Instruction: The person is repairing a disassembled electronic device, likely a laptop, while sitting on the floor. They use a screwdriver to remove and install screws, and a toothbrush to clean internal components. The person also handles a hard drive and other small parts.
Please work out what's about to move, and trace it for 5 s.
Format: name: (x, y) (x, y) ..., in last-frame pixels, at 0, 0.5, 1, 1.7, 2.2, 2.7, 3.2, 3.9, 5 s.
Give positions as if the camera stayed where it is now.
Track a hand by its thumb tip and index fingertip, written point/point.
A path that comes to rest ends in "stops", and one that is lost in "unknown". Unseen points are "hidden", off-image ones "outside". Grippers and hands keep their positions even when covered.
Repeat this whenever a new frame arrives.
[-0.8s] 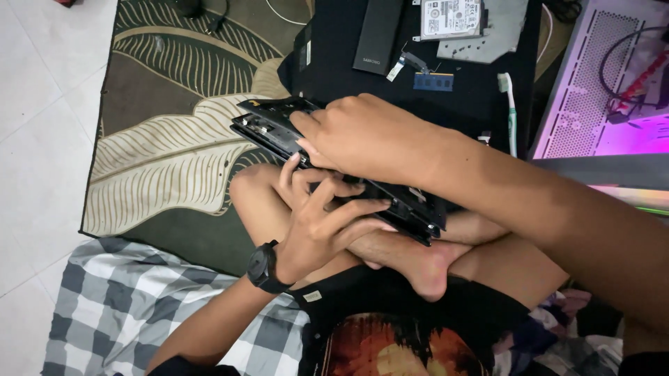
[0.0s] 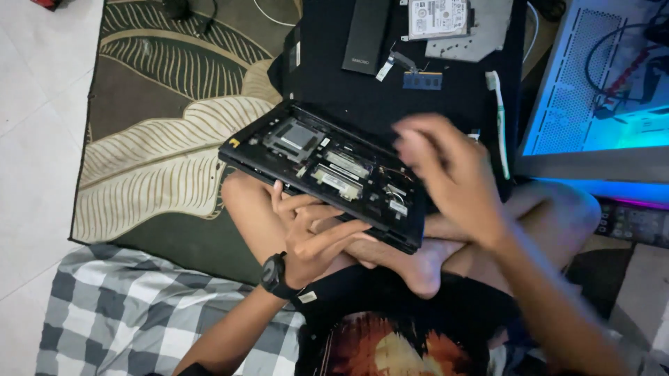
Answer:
black laptop with exposed internals: (326, 171) (333, 169) (330, 171) (358, 169) (365, 164) (366, 159) (365, 158) (365, 161) (371, 160)
left hand: (359, 231)/(364, 222) (371, 231)/(370, 226) (374, 236)/(372, 224) (373, 228)/(375, 199) (385, 221)/(381, 207) (386, 214)/(377, 207) (384, 212)/(376, 204) (341, 216)/(336, 202) (345, 213)/(334, 208)
right hand: (408, 142)/(401, 129) (379, 233)/(387, 207) (385, 229)/(389, 203) (406, 230)/(406, 212) (416, 218)/(414, 202) (395, 211)/(400, 183) (395, 212)/(397, 185) (393, 215)/(397, 187) (367, 216)/(364, 194)

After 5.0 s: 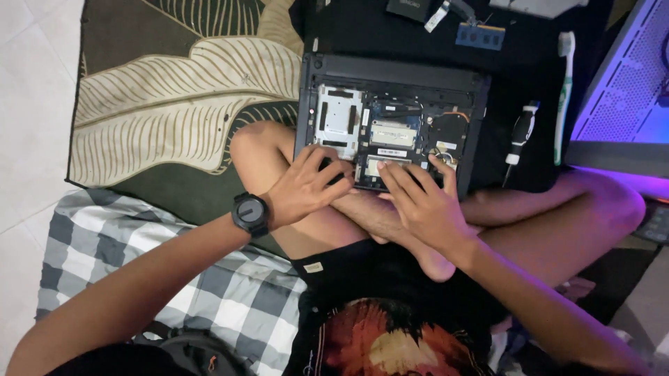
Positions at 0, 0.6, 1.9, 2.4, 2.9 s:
black laptop with exposed internals: (391, 127) (381, 128) stops
left hand: (357, 187)/(344, 179) (361, 126)/(337, 128) (360, 107)/(339, 112) (361, 111)/(338, 110) (359, 103)/(341, 104)
right hand: (380, 191)/(379, 166) (370, 165)/(369, 135) (358, 165)/(364, 128) (358, 166)/(363, 134) (402, 170)/(405, 141)

